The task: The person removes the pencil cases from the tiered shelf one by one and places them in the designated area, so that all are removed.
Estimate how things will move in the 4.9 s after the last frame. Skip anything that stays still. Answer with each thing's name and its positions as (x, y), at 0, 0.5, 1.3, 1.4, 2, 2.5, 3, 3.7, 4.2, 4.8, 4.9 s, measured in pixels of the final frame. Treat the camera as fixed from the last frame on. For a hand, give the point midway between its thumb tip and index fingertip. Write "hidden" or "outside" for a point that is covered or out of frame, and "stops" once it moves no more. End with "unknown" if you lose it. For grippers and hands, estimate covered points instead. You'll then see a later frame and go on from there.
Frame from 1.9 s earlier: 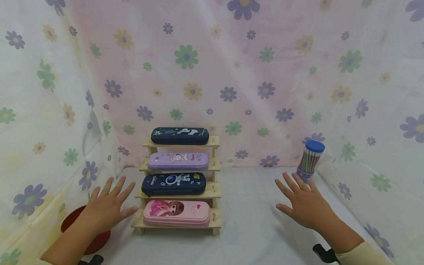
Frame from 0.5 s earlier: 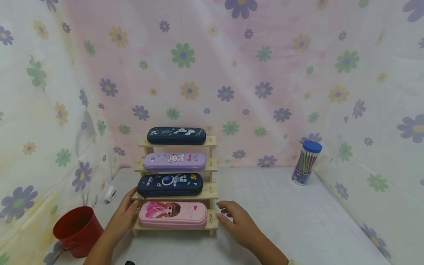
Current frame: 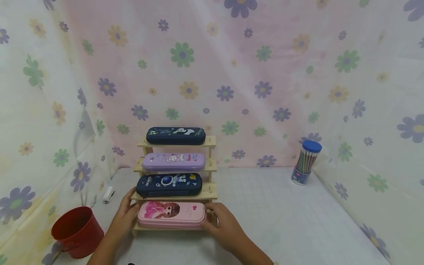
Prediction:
pink pencil case with girl picture: (172, 213) (171, 213) (172, 213) (172, 214) (177, 215) (181, 220) (192, 219) (219, 217) (240, 209) (251, 197) (252, 193)
right hand: (206, 215) (196, 215) (199, 215) (199, 215) (203, 216) (208, 216) (220, 214) (248, 210) (268, 205) (277, 194) (278, 192)

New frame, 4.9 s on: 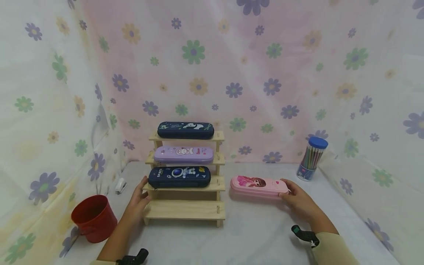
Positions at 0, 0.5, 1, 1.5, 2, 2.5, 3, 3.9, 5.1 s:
right hand: (283, 187) (282, 182) (286, 181) (286, 182) (288, 183) (280, 172) (246, 175) (214, 177) (205, 175)

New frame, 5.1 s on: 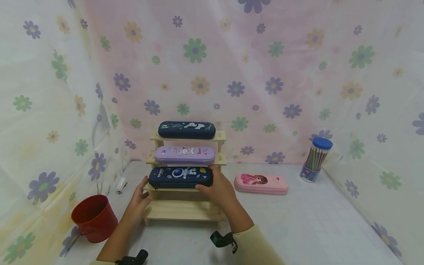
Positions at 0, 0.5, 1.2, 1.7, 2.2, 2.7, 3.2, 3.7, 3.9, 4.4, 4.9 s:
navy astronaut pencil case: (181, 177) (182, 177) (189, 178) (197, 183) (208, 187) (232, 187) (253, 186) (266, 194) (267, 196) stops
right hand: (206, 175) (206, 176) (213, 180) (223, 184) (236, 186) (260, 187) (278, 188) (291, 194) (292, 196) stops

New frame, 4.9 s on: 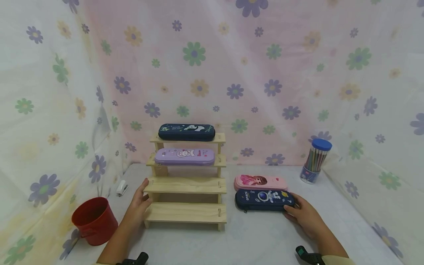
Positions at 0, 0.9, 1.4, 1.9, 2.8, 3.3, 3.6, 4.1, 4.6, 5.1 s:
purple cartoon pencil case: (185, 156) (185, 156) (185, 156) (185, 156) (184, 155) (187, 157) (190, 158) (200, 164) (212, 178) (224, 192)
right hand: (292, 200) (259, 180) (224, 165) (210, 155) (204, 156) (206, 157) (210, 159) (222, 166) (234, 179) (244, 191)

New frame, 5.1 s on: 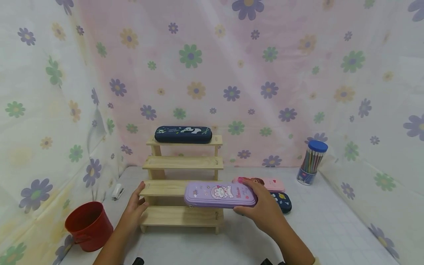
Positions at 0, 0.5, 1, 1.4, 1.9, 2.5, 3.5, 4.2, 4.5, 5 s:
purple cartoon pencil case: (221, 195) (238, 199) (260, 206) (268, 222) (270, 224) (268, 223) (251, 221) stops
right hand: (241, 194) (259, 199) (279, 208) (287, 221) (289, 225) (288, 224) (259, 196) (214, 149) (203, 136) (200, 134)

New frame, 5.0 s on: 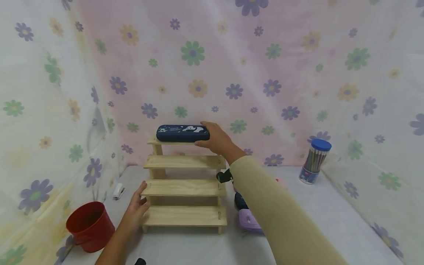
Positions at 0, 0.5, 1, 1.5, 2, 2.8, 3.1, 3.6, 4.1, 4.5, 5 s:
dark blue panda pencil case: (185, 133) (185, 133) (190, 136) (200, 145) (217, 162) (251, 199) (262, 214) (274, 229) (277, 238) (280, 246) (279, 244)
right hand: (202, 133) (203, 133) (207, 135) (220, 145) (238, 164) (271, 201) (282, 216) (295, 233) unknown

